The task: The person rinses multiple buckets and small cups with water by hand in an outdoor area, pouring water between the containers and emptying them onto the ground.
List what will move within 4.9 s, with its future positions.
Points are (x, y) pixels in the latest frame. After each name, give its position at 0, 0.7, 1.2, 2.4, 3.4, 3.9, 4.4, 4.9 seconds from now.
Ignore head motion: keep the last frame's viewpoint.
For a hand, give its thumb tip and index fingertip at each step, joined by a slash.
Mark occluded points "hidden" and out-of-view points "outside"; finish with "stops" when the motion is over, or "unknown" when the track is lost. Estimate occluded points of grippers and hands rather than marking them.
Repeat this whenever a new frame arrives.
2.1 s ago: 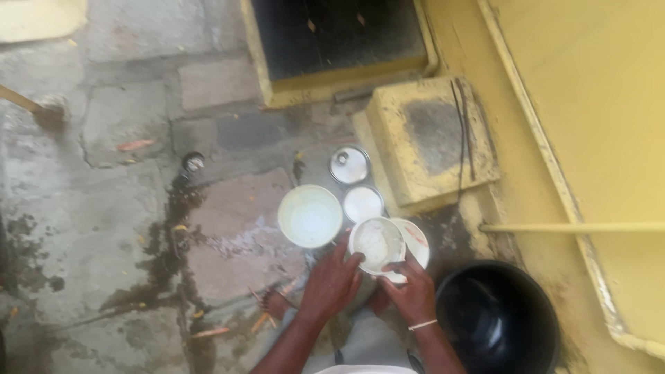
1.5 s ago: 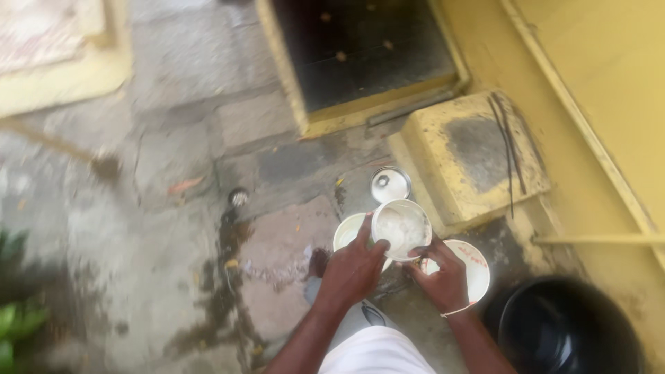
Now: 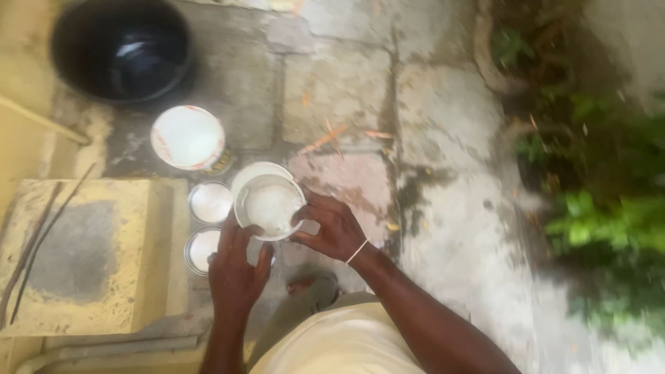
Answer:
small white plastic tub: (270, 207) (310, 261) (316, 298) (388, 371) (383, 372) outside outside outside
left hand: (268, 246)/(258, 229) (284, 295)/(285, 278) (283, 322)/(287, 307) outside outside outside outside outside
right hand: (291, 236)/(298, 219) (309, 298)/(323, 286) (302, 337)/(320, 328) outside outside outside outside outside

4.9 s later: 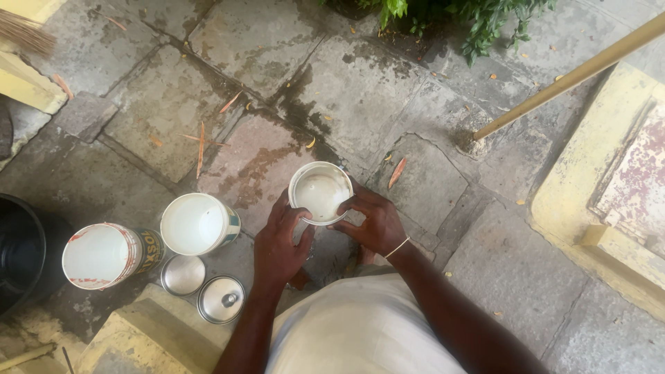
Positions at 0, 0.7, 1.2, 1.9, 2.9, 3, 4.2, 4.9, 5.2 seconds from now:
small white plastic tub: (320, 193) (322, 192) (322, 191) (322, 191) (320, 187) (319, 187) (339, 185) (336, 182) (335, 176)
left hand: (311, 227)/(306, 213) (314, 227)/(307, 213) (313, 226)/(307, 212) (313, 224)/(307, 211) (312, 222)/(305, 208) (311, 222)/(304, 208) (326, 219)/(323, 202) (323, 214)/(321, 202) (323, 209)/(321, 195)
right hand: (337, 227)/(343, 211) (337, 226)/(345, 209) (336, 225)/(344, 208) (336, 223)/(344, 208) (335, 220)/(343, 204) (334, 220)/(341, 204) (354, 218)/(360, 204) (350, 214)/(359, 199) (348, 208)/(358, 193)

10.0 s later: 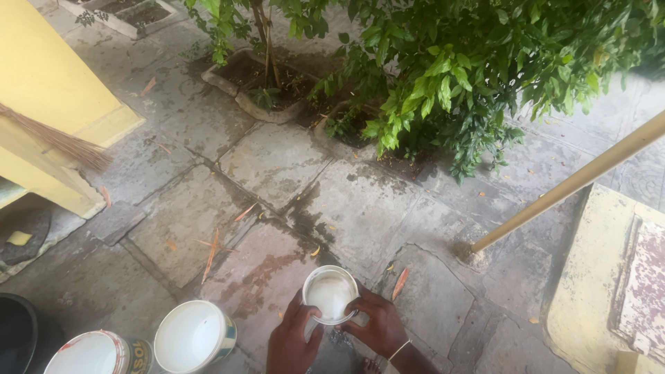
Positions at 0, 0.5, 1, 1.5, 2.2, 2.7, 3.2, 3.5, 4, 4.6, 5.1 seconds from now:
small white plastic tub: (330, 294) (328, 296) (310, 299) (297, 301) (304, 307) (264, 284) (190, 230) (161, 194) (127, 142) (85, 127) (57, 99)
left hand: (320, 327)/(316, 315) (324, 331)/(314, 314) (308, 336)/(298, 323) (297, 338)/(287, 328) (303, 346)/(292, 333) (263, 317)/(251, 305) (189, 258)/(178, 247) (159, 217)/(145, 205) (134, 160)/(116, 150) (86, 142)/(71, 135) (53, 115)/(40, 101)
right hand: (341, 328)/(352, 313) (339, 329)/(349, 314) (325, 329)/(332, 314) (316, 331)/(318, 310) (325, 331)/(328, 311) (283, 305)/(285, 287) (210, 247)/(212, 231) (182, 209)/(184, 195) (150, 153)/(150, 141) (108, 138)/(107, 126) (76, 111)/(76, 100)

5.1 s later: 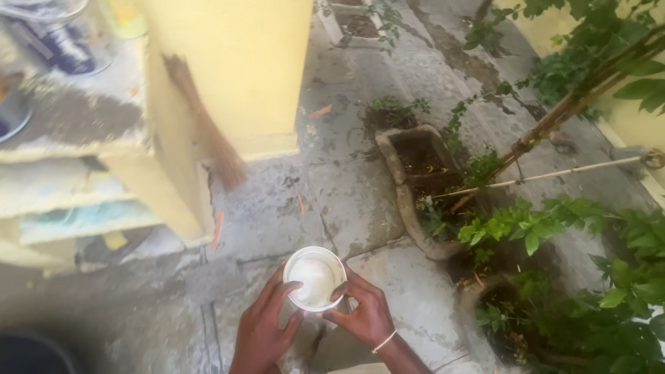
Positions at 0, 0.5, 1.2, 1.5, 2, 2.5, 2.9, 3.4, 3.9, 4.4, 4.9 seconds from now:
small white plastic tub: (315, 278) (336, 192) (355, 104) (359, 75) (371, 54) (387, 22) outside outside outside outside outside
left hand: (299, 313)/(297, 284) (322, 215)/(320, 197) (340, 125)/(341, 107) (344, 90)/(346, 71) (356, 63)/(357, 50) (375, 31)/(375, 22) (382, 8)/outside outside outside outside outside
right hand: (326, 313)/(337, 296) (342, 218)/(354, 207) (359, 122)/(371, 113) (358, 91)/(369, 86) (369, 68)/(379, 64) (389, 35)/(397, 30) (396, 9)/(403, 4) outside outside outside outside

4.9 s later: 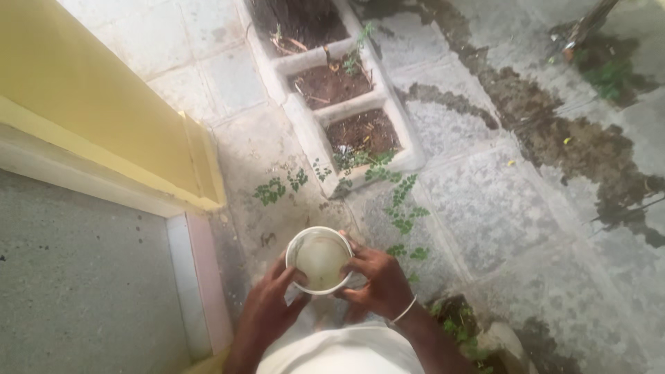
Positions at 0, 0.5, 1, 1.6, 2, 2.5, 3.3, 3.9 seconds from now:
small white plastic tub: (320, 261) (312, 253) (285, 221) (220, 177) (218, 136) (213, 63) outside outside
left hand: (308, 299)/(302, 281) (304, 291)/(296, 277) (278, 255)/(271, 243) (213, 202)/(204, 199) (216, 165)/(210, 157) (209, 90)/(202, 85) (161, 4)/outside outside
right hand: (337, 293)/(345, 275) (330, 285)/(339, 267) (301, 248)/(304, 230) (229, 200)/(236, 183) (223, 153)/(229, 137) (227, 72)/(226, 57) outside outside

